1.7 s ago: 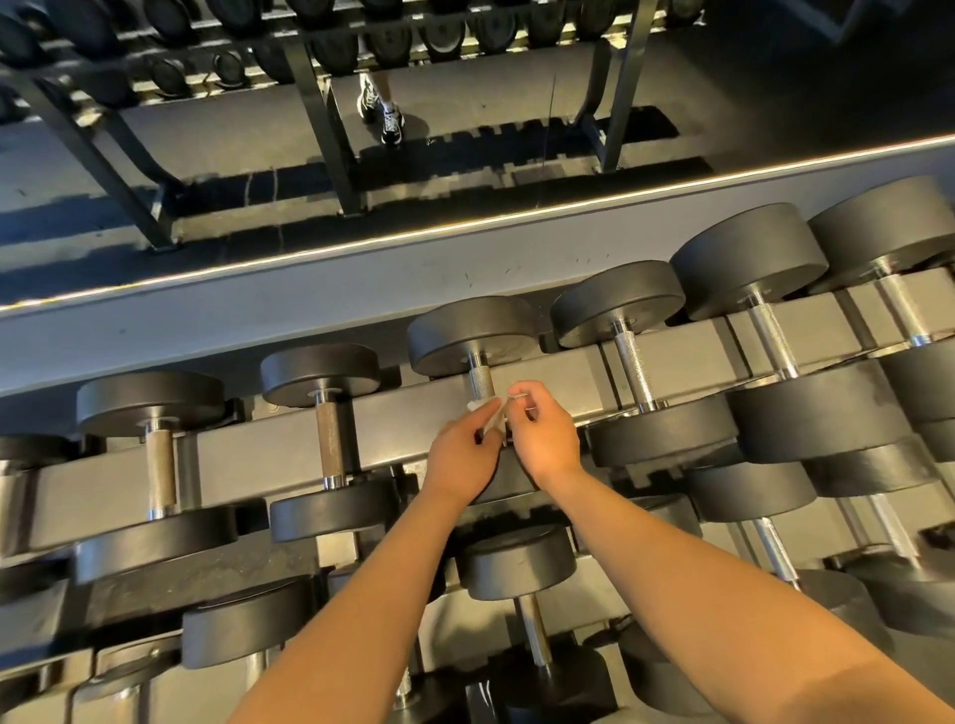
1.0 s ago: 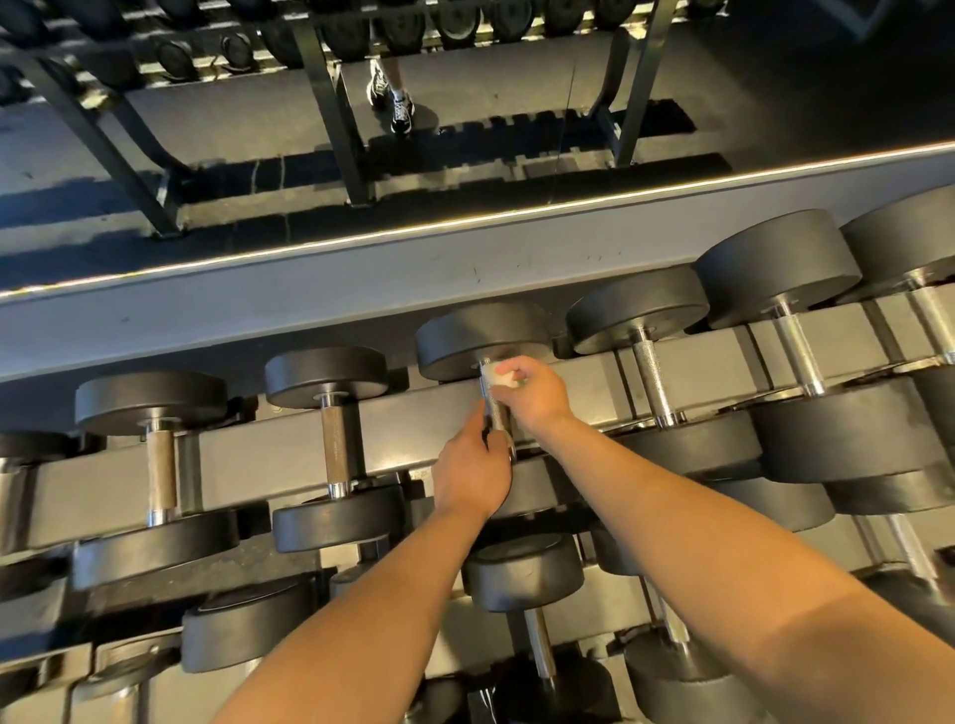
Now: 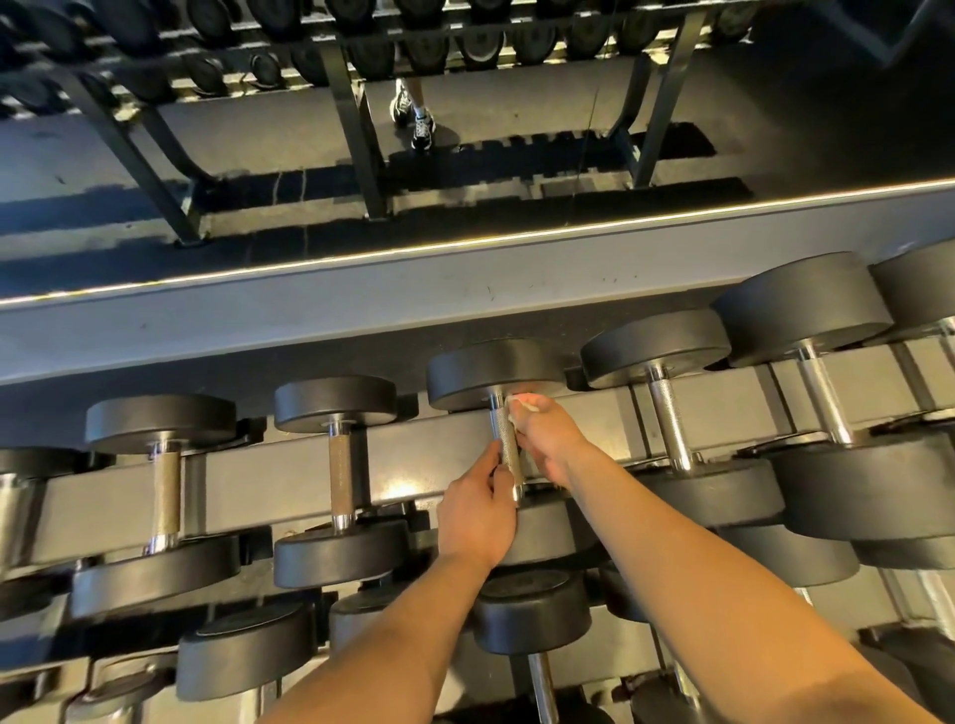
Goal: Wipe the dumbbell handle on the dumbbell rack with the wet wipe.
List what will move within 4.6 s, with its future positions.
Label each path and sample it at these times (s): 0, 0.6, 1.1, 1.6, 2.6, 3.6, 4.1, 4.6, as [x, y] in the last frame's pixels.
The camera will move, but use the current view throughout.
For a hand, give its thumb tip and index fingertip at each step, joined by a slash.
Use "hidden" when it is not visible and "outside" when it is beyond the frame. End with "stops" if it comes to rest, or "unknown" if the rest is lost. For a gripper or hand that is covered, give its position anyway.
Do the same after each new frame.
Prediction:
white wet wipe: [516, 406] [523, 485] [520, 474] [562, 489] outside [542, 681] [545, 686] [543, 666]
left hand: [501, 459]/[508, 432] [498, 461]/[501, 436] [499, 461]/[501, 443] [522, 484]/[526, 474] outside/[552, 717] [533, 679]/[531, 671] [542, 687]/[536, 686] [545, 681]/[543, 677]
right hand: [512, 401]/[508, 400] [508, 486]/[516, 475] [516, 484]/[517, 470] [540, 491]/[555, 492] [594, 713]/[584, 712] [563, 695]/[554, 685] [566, 703]/[559, 686] [577, 710]/[564, 695]

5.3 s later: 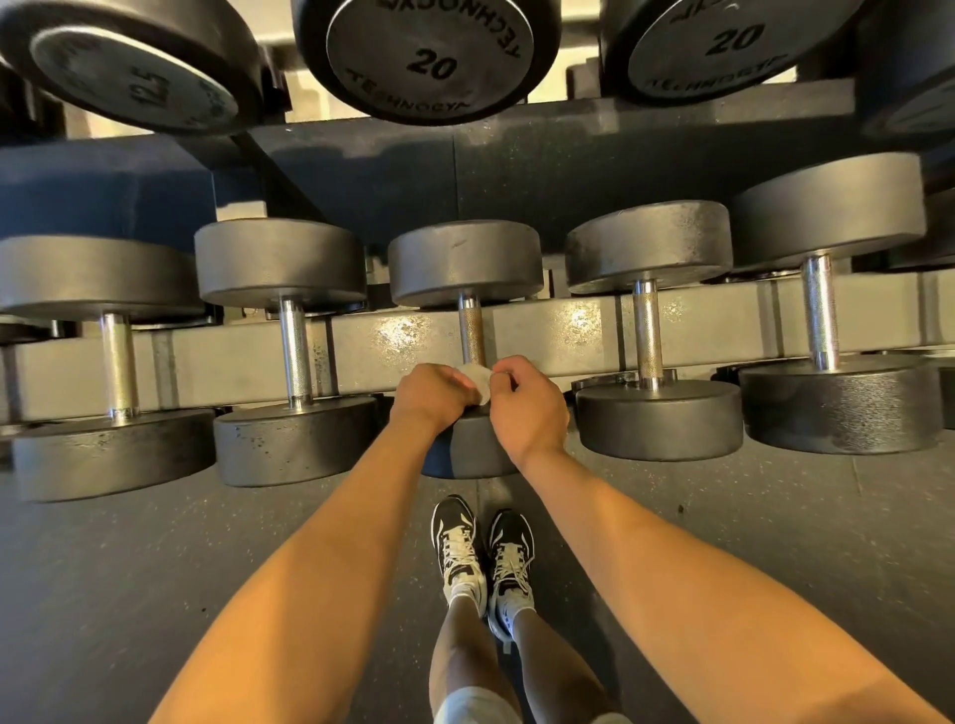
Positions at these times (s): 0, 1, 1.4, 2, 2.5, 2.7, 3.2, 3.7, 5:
white wet wipe: [475, 381] [485, 312] [482, 329] [477, 327] [491, 312] [480, 312] [470, 318] [472, 316] [478, 381]
left hand: [476, 392]/[468, 392] [455, 355]/[457, 339] [456, 353]/[464, 343] [452, 353]/[471, 359] [449, 352]/[468, 355] [449, 353]/[470, 358] [445, 354]/[467, 361] [444, 354]/[467, 357] [440, 374]/[463, 377]
right hand: [503, 372]/[488, 378] [483, 314]/[490, 305] [483, 330]/[478, 318] [484, 335]/[475, 318] [488, 318]/[492, 308] [481, 314]/[485, 307] [469, 313]/[459, 303] [483, 310]/[464, 307] [479, 395]/[485, 378]

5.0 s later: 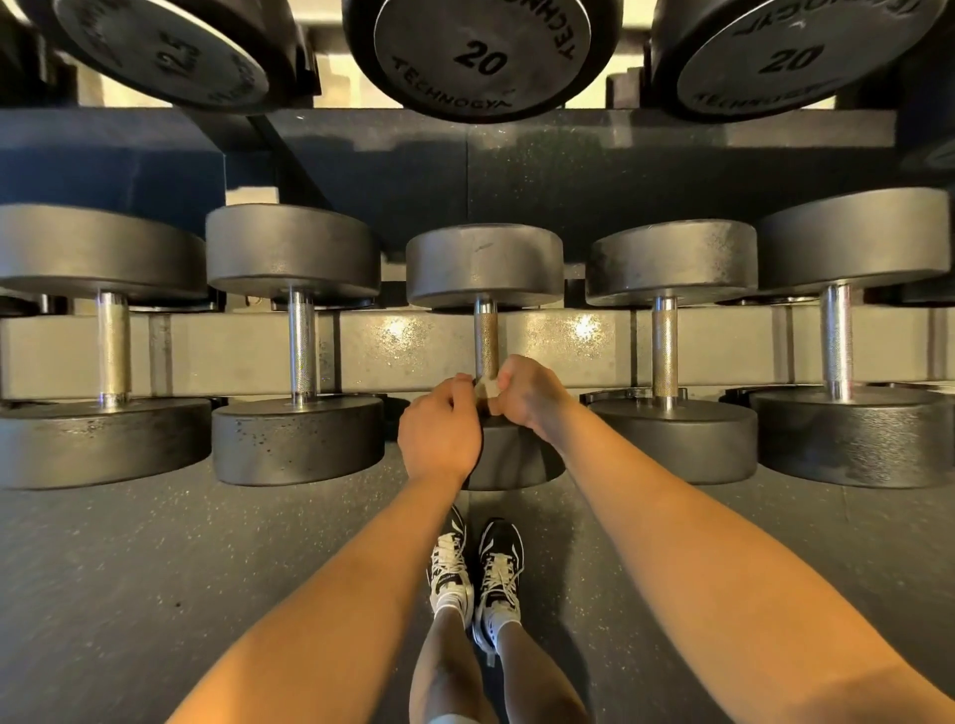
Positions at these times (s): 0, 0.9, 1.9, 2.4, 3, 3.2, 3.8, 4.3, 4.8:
white wet wipe: [489, 390] [491, 327] [491, 391] [498, 382] [479, 342] [387, 268] outside outside outside
left hand: [453, 381]/[476, 385] [452, 385]/[476, 380] [452, 386]/[477, 388] [454, 384]/[476, 380] [453, 396]/[471, 373] [421, 320]/[399, 261] outside outside outside
right hand: [489, 404]/[496, 387] [497, 324]/[497, 334] [485, 393]/[492, 388] [489, 388]/[497, 384] [459, 362]/[446, 373] [400, 261]/[379, 266] outside outside outside

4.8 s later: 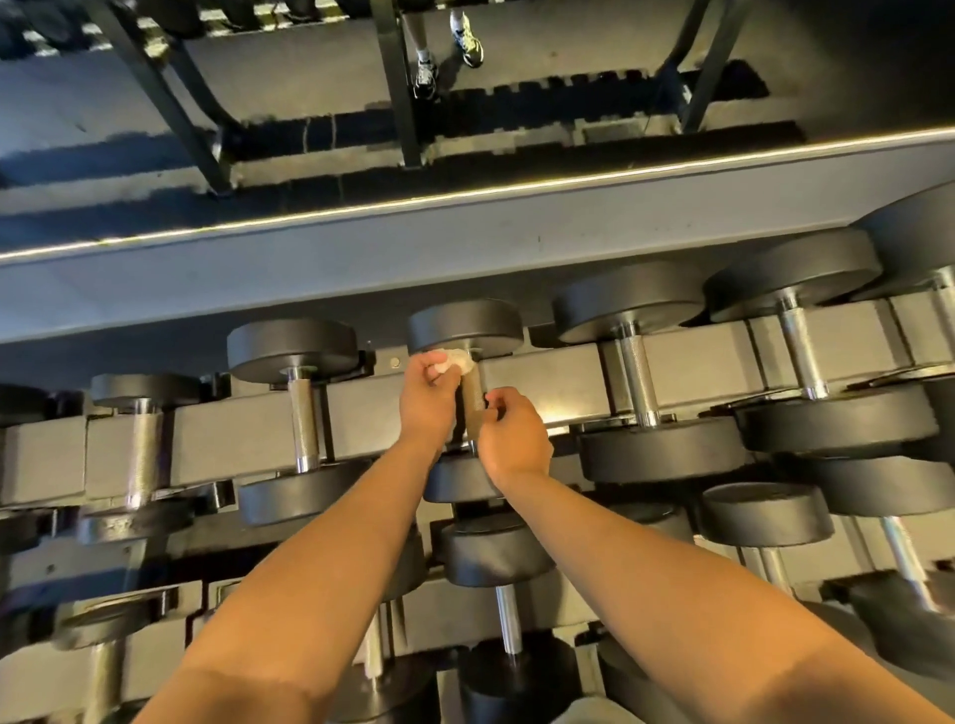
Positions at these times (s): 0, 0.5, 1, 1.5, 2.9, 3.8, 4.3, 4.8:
white wet wipe: [454, 363] [462, 369] [468, 372] [467, 372] [477, 401] [461, 402] [466, 433] [463, 445]
left hand: [455, 370]/[446, 360] [460, 380]/[462, 375] [462, 377]/[472, 377] [467, 373]/[473, 361] [472, 402]/[480, 396] [454, 416]/[438, 378] [452, 422]/[447, 419] [445, 423]/[427, 393]
right hand: [492, 404]/[487, 395] [491, 405]/[488, 395] [486, 406]/[487, 396] [490, 407]/[488, 396] [499, 430]/[483, 411] [488, 408]/[480, 388] [485, 405]/[489, 375] [481, 425]/[495, 387]

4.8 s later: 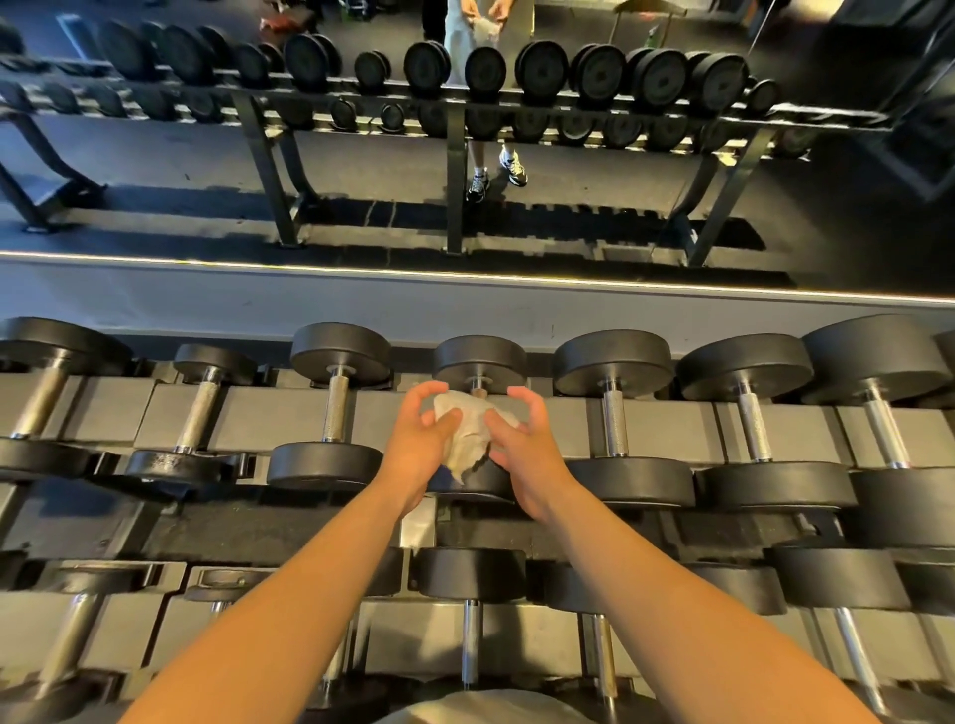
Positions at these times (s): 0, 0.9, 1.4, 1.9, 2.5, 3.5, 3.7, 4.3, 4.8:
white wet wipe: [467, 430] [489, 414] [490, 400] [481, 387] [481, 385] [484, 386] [481, 412] [493, 384] [475, 431]
left hand: [457, 410]/[448, 385] [468, 407]/[465, 401] [481, 395]/[490, 391] [462, 415]/[473, 415] [459, 416]/[479, 418] [457, 414]/[479, 425] [452, 415]/[474, 430] [455, 413]/[478, 431] [450, 419]/[472, 436]
right hand: [484, 415]/[500, 390] [514, 403]/[514, 401] [495, 410]/[489, 389] [490, 394]/[484, 378] [491, 389]/[483, 378] [481, 384]/[478, 380] [475, 413]/[474, 407] [496, 382]/[490, 385] [487, 438]/[473, 431]

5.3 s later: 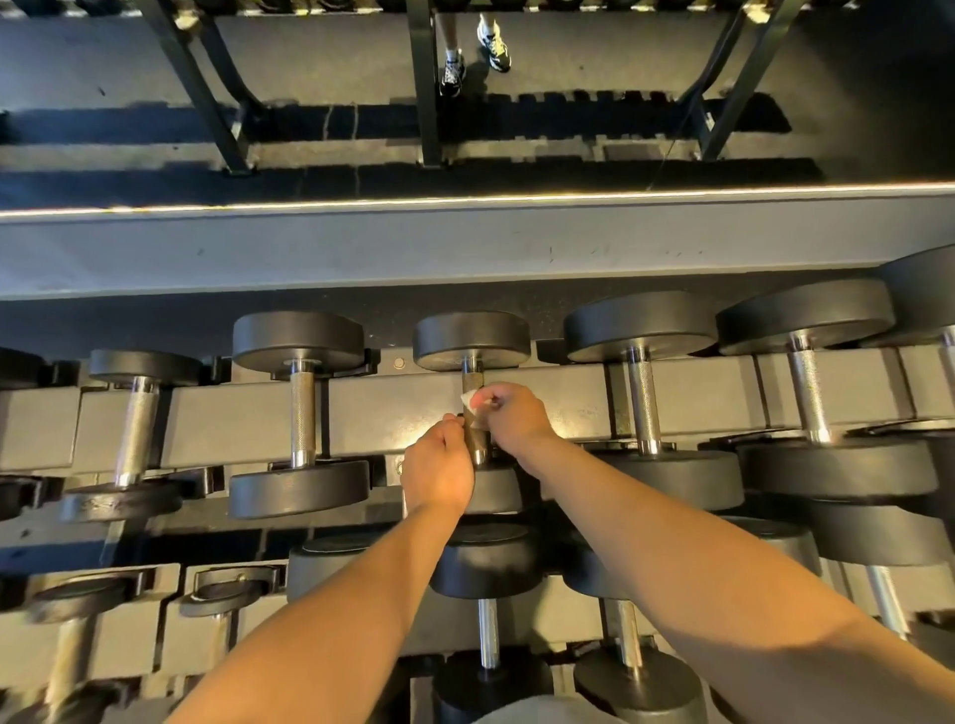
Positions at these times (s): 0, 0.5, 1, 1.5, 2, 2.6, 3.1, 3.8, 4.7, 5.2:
white wet wipe: [473, 400] [480, 405] [474, 426] [488, 413] [462, 394] [477, 372] [474, 420] [477, 443] [480, 414] [480, 405]
left hand: [443, 420]/[472, 433] [447, 420]/[476, 434] [444, 421]/[472, 433] [456, 417]/[472, 420] [445, 386]/[456, 377] [473, 380]/[482, 362] [461, 417]/[477, 408] [462, 443]/[486, 452] [474, 416]/[487, 412] [470, 406]/[479, 400]
right hand: [486, 405]/[470, 398] [490, 408]/[479, 404] [488, 424]/[469, 419] [500, 420]/[502, 409] [500, 419]/[489, 403] [506, 424]/[491, 409] stops

